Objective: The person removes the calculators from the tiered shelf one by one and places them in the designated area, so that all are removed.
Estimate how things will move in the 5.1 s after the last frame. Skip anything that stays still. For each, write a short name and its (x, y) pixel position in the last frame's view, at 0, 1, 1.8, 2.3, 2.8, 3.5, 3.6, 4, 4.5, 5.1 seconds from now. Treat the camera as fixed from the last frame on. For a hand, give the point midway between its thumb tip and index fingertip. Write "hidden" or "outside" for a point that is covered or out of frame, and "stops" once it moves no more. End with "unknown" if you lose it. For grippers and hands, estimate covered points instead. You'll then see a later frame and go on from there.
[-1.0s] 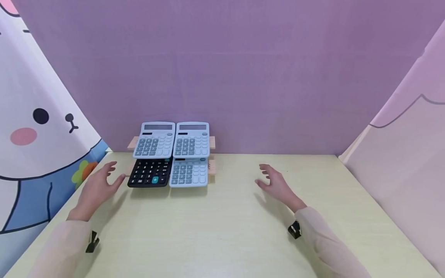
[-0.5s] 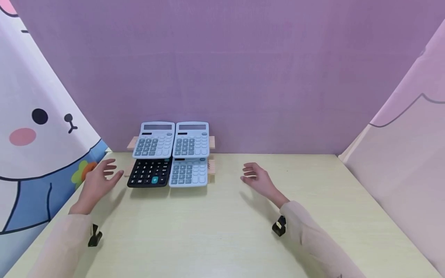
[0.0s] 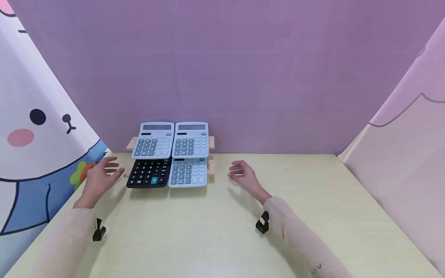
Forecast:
left hand: (118, 163) (125, 164) (127, 166) stops
right hand: (229, 170) (214, 168) stops

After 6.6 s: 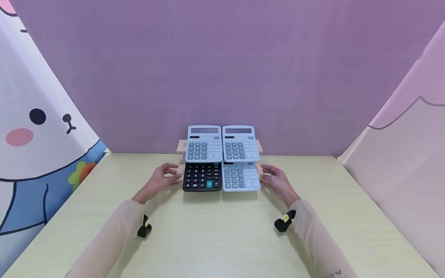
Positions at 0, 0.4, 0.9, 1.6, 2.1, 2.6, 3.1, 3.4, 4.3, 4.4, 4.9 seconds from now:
right hand: (260, 172) (260, 172) (260, 172) (261, 172) (261, 172) (266, 166) (267, 160) (263, 159) (256, 156) stops

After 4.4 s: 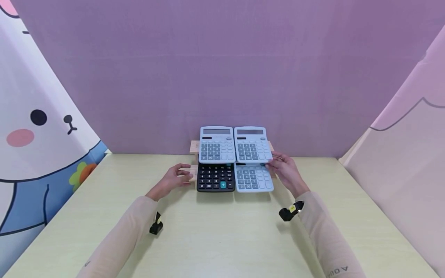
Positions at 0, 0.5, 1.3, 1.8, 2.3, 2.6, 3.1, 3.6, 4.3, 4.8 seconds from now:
light blue calculator: (252, 144) (253, 145) (255, 144) (262, 144) (272, 145) (279, 146) (288, 148) (293, 152) (292, 163) (291, 168)
right hand: (268, 157) (268, 157) (271, 156) (278, 157) (289, 159) (294, 159) (305, 161) (309, 166) (308, 175) (308, 178)

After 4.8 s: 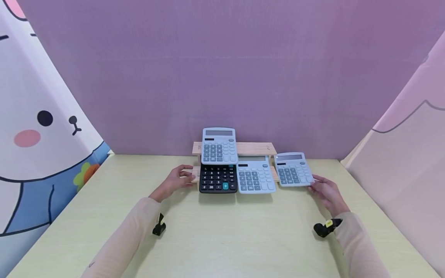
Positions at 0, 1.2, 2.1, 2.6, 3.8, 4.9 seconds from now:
right hand: (310, 180) (309, 182) (309, 184) (310, 185) (294, 175) (264, 170)

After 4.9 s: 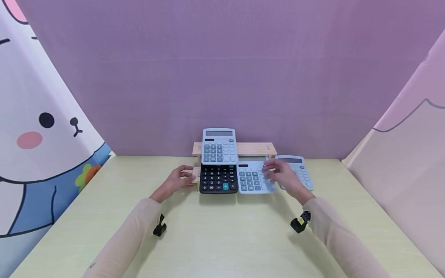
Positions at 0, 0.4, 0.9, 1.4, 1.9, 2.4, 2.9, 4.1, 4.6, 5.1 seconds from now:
light blue calculator: (220, 146) (220, 146) (220, 146) (220, 146) (219, 146) (219, 147) (220, 147) (229, 147) (241, 148) (256, 149)
right hand: (264, 170) (252, 168) (239, 163) (234, 159) (233, 158) (233, 158) (233, 158) (243, 160) (255, 161) (270, 164)

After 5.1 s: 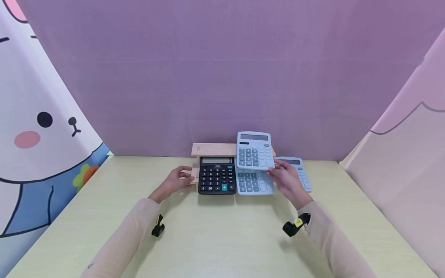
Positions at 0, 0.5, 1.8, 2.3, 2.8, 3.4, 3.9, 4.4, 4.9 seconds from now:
light blue calculator: (255, 151) (268, 152) (301, 156) (308, 164) (316, 171) (324, 174) (327, 175) stops
right hand: (269, 165) (282, 166) (318, 172) (325, 179) (332, 186) (341, 189) stops

